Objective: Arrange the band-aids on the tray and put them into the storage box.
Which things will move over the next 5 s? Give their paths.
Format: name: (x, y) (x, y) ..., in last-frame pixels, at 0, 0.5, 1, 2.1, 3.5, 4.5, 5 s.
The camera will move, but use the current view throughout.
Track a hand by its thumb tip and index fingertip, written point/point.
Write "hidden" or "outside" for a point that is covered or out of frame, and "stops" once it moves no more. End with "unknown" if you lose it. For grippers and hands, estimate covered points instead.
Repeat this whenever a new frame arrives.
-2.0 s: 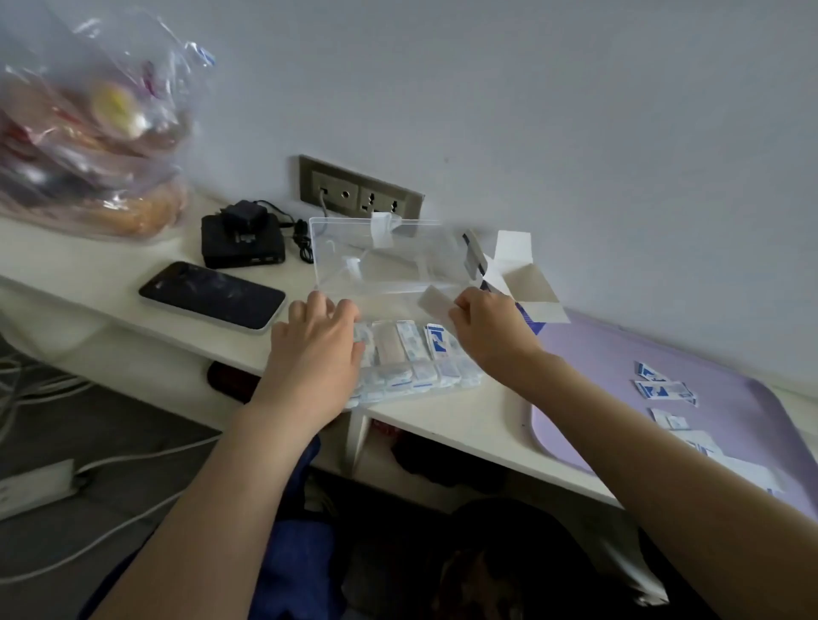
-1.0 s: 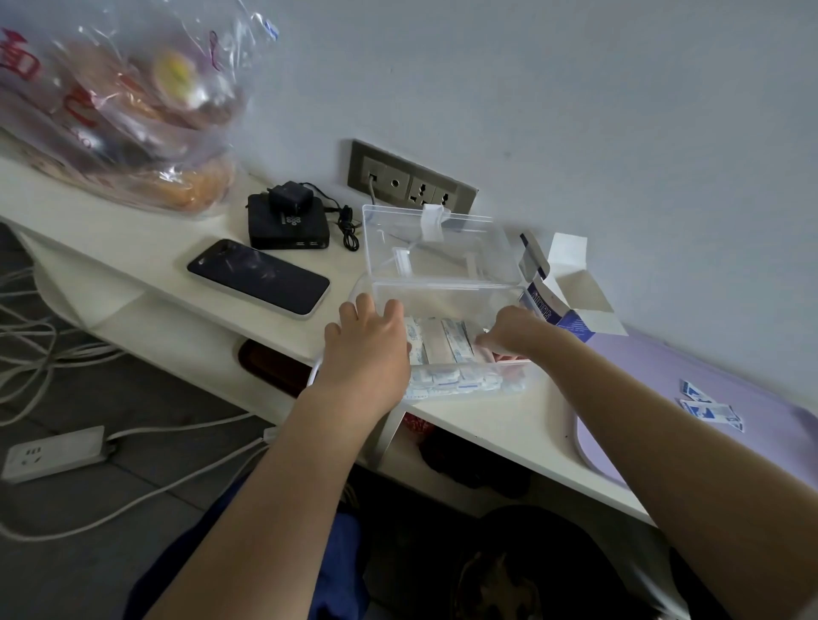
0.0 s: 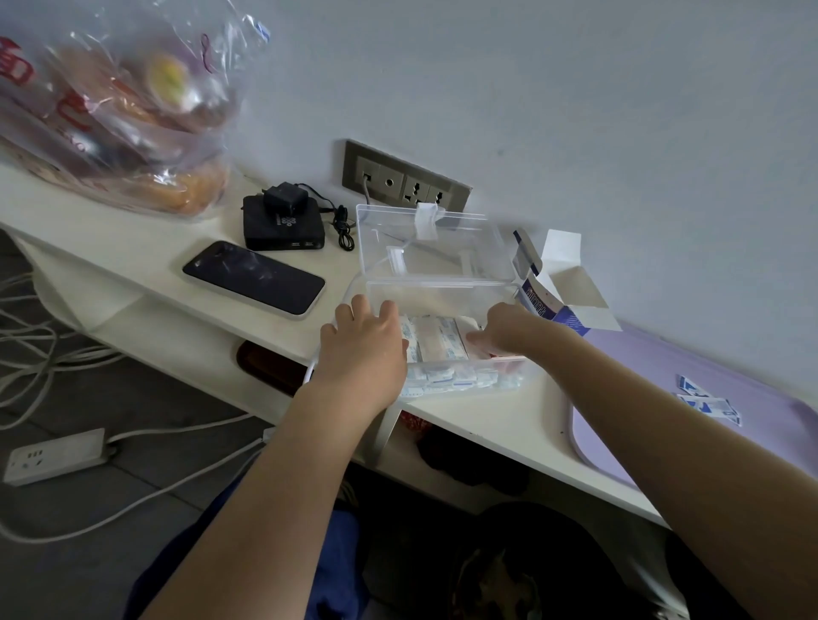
stack of white band-aids: (766, 482) (766, 482) (766, 482) (735, 463) (674, 431) (654, 417) (644, 421)
left hand: (395, 329)/(390, 304) (470, 358)/(468, 338) (578, 408)/(586, 384) (696, 449)/(685, 413) (629, 442)/(636, 408) (628, 415)/(634, 384) (619, 416)/(617, 404)
right hand: (471, 332)/(487, 339) (523, 341)/(519, 343) (622, 398)/(608, 379) (700, 466)/(695, 430) (680, 447)/(673, 412) (655, 448)/(631, 405) (639, 425)/(630, 404)

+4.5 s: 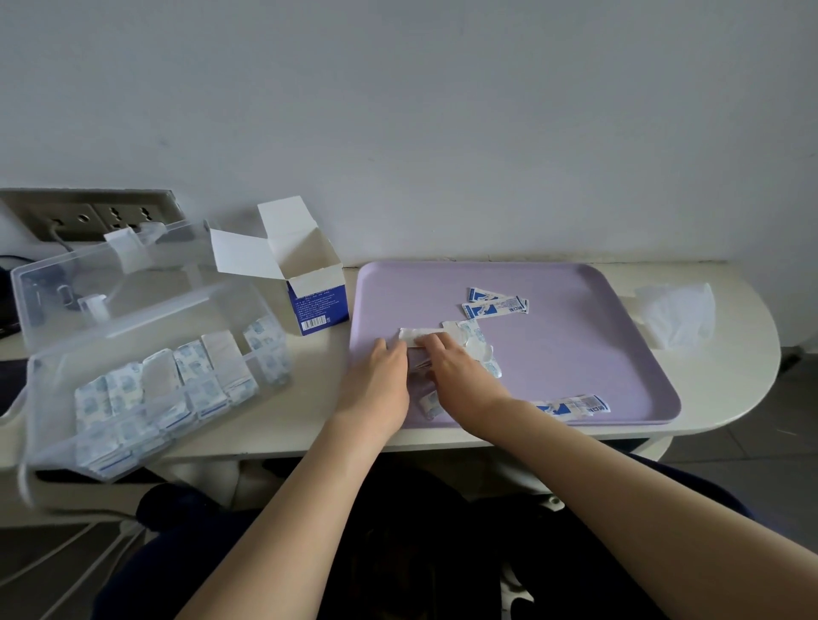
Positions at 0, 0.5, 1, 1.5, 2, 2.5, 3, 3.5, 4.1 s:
stack of white band-aids: (419, 350) (393, 363) (350, 387) (175, 364) (102, 377) (107, 398) (94, 397) (92, 400) (90, 405)
left hand: (397, 359)/(403, 323) (378, 367)/(382, 353) (321, 385)/(334, 380) (131, 343)/(133, 347) (39, 397)/(26, 369) (32, 401)/(23, 365) (35, 402)/(21, 365) (51, 387)/(47, 357) (339, 374)/(353, 356)
right hand: (445, 374)/(416, 343) (402, 366)/(391, 349) (369, 385)/(346, 366) (198, 361)/(196, 350) (109, 387)/(132, 375) (94, 394)/(125, 382) (90, 406)/(111, 381) (122, 391)/(128, 380) (461, 323)/(452, 307)

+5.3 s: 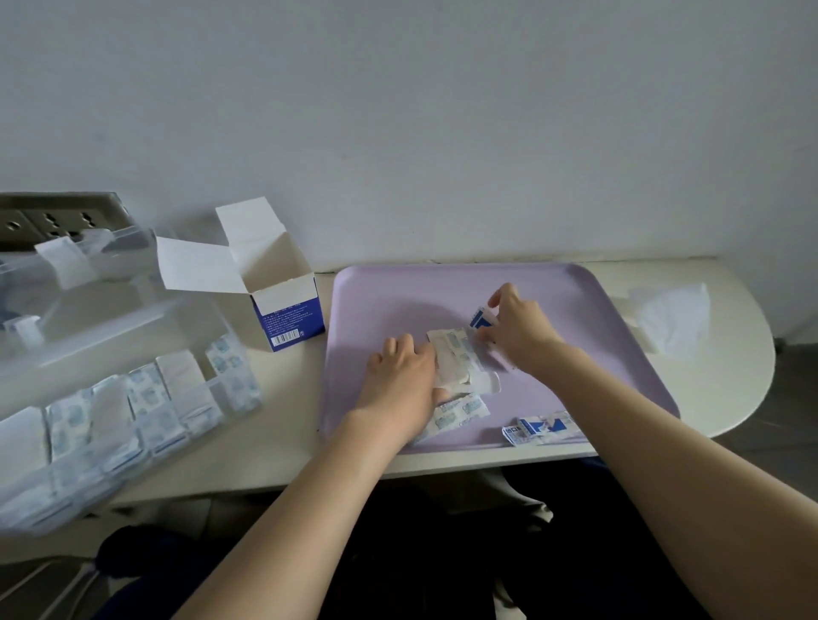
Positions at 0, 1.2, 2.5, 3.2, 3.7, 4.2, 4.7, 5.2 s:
stack of blue and white band-aids: (486, 321) (419, 374) (407, 355) (396, 354) (398, 362) (357, 376) (219, 379) outside
left hand: (448, 379)/(431, 355) (421, 383)/(411, 372) (390, 352)/(389, 354) (375, 355)/(378, 357) (373, 367)/(378, 359) (326, 364)/(346, 371) (187, 355)/(178, 365) outside
right hand: (479, 324)/(495, 303) (428, 378)/(424, 354) (437, 364)/(418, 338) (425, 360)/(401, 333) (412, 359)/(404, 336) (380, 380)/(360, 365) (254, 387)/(263, 387) (1, 408)/(18, 410)

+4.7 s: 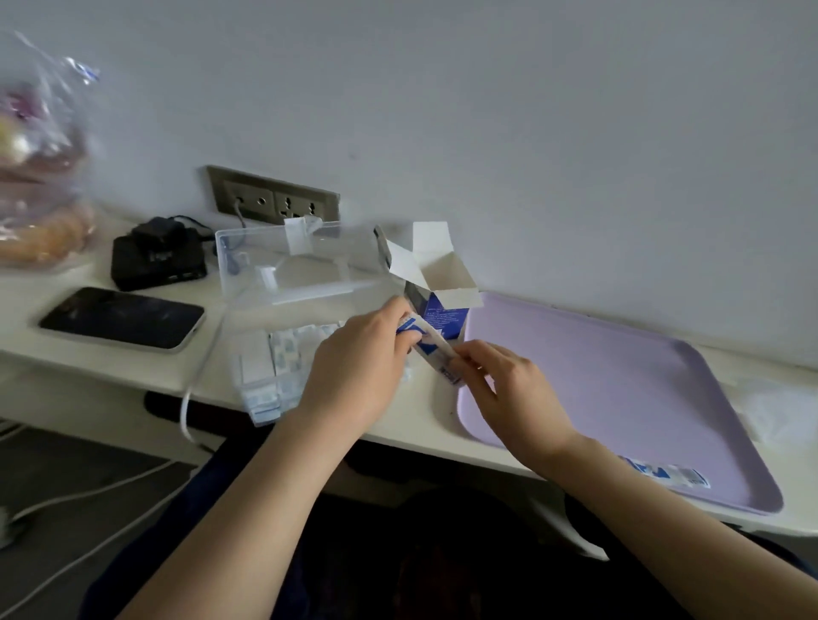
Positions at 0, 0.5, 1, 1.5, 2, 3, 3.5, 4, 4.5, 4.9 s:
stack of blue and white band-aids: (431, 343) (300, 320) (262, 340) (260, 353) stops
small bunch of blue and white band-aids: (667, 473) (667, 473) (667, 473) (667, 473) (667, 473) (667, 473) (667, 473) (638, 463) (615, 381) (584, 400)
pale patterned band-aid: (542, 440) (542, 440) (542, 440) (542, 440) (542, 440) (542, 440) (542, 440) (583, 453) (567, 409) (571, 416)
left hand: (415, 320)/(405, 325) (279, 292)/(273, 289) (225, 338)/(228, 309) (225, 340)/(227, 305) (223, 342)/(224, 307) (502, 409)/(503, 394) (541, 429)/(528, 407) (579, 448)/(547, 437) (568, 424)/(556, 428) (609, 408)/(586, 420)
right hand: (453, 355)/(445, 360) (299, 320)/(302, 325) (260, 340)/(266, 350) (263, 337)/(283, 354) (258, 342)/(274, 353) (575, 416)/(569, 391) (638, 451)/(640, 442) (642, 464)/(646, 474) (631, 389)/(609, 374) (606, 412)/(578, 396)

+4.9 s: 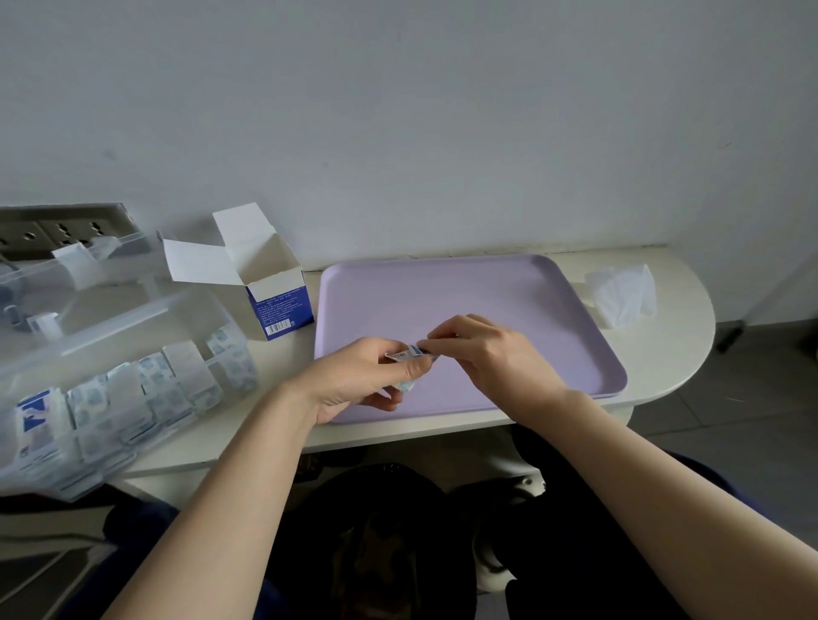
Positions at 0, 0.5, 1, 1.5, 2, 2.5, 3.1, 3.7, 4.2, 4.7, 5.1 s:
small bunch of blue and white band-aids: (412, 354) (413, 361) (416, 378) (411, 370) (406, 372) (365, 375) (287, 392) (106, 356) (79, 384) (71, 404) (71, 411)
left hand: (438, 353)/(433, 369) (407, 352)/(406, 360) (389, 372)/(388, 362) (393, 371)/(397, 370) (384, 382)/(398, 364) (347, 375)/(357, 378) (269, 387)/(267, 398) (68, 361)/(55, 341) outside (2, 430)/outside outside
right hand: (451, 354)/(420, 348) (428, 381)/(414, 323) (443, 376)/(430, 349) (428, 370)/(418, 349) (422, 381)/(407, 368) (378, 377)/(365, 370) (308, 389)/(316, 387) (133, 350)/(160, 364) (100, 383)/(116, 387) (93, 396)/(122, 393) (114, 356)/(156, 360)

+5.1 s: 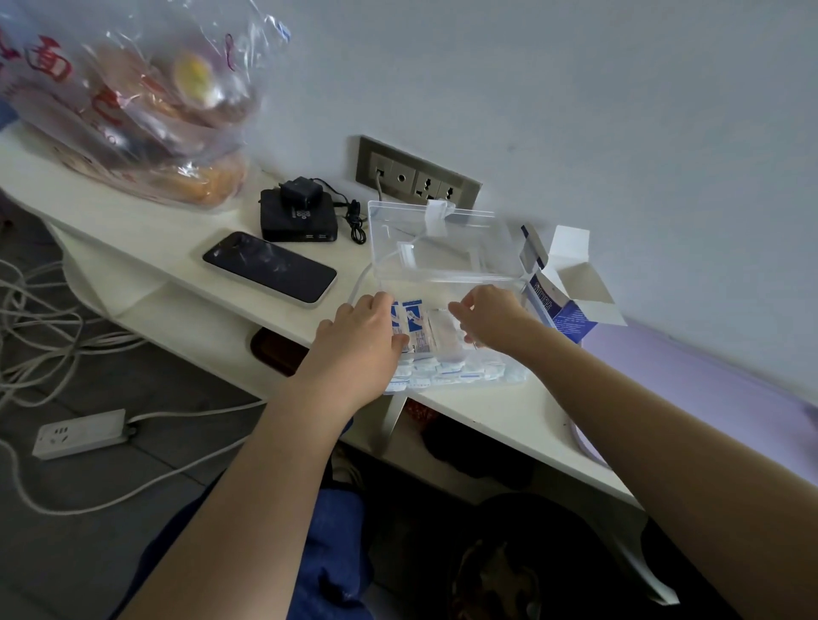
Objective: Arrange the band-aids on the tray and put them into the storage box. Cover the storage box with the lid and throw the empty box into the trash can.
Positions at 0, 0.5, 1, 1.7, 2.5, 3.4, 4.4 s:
clear plastic storage box with lid: (454, 300) (454, 300) (454, 300) (454, 300) (454, 300) (461, 333) (477, 322)
left hand: (406, 322)/(393, 294) (405, 323)/(393, 294) (406, 323)/(394, 296) (408, 323)/(396, 297) (411, 323)/(399, 295) (388, 272)/(367, 270) (424, 324)/(447, 278)
right hand: (452, 301)/(463, 318) (448, 306)/(453, 318) (449, 297)/(448, 317) (492, 319)/(496, 323) (478, 301)/(489, 329) (507, 379)/(485, 373) (524, 346)/(530, 299)

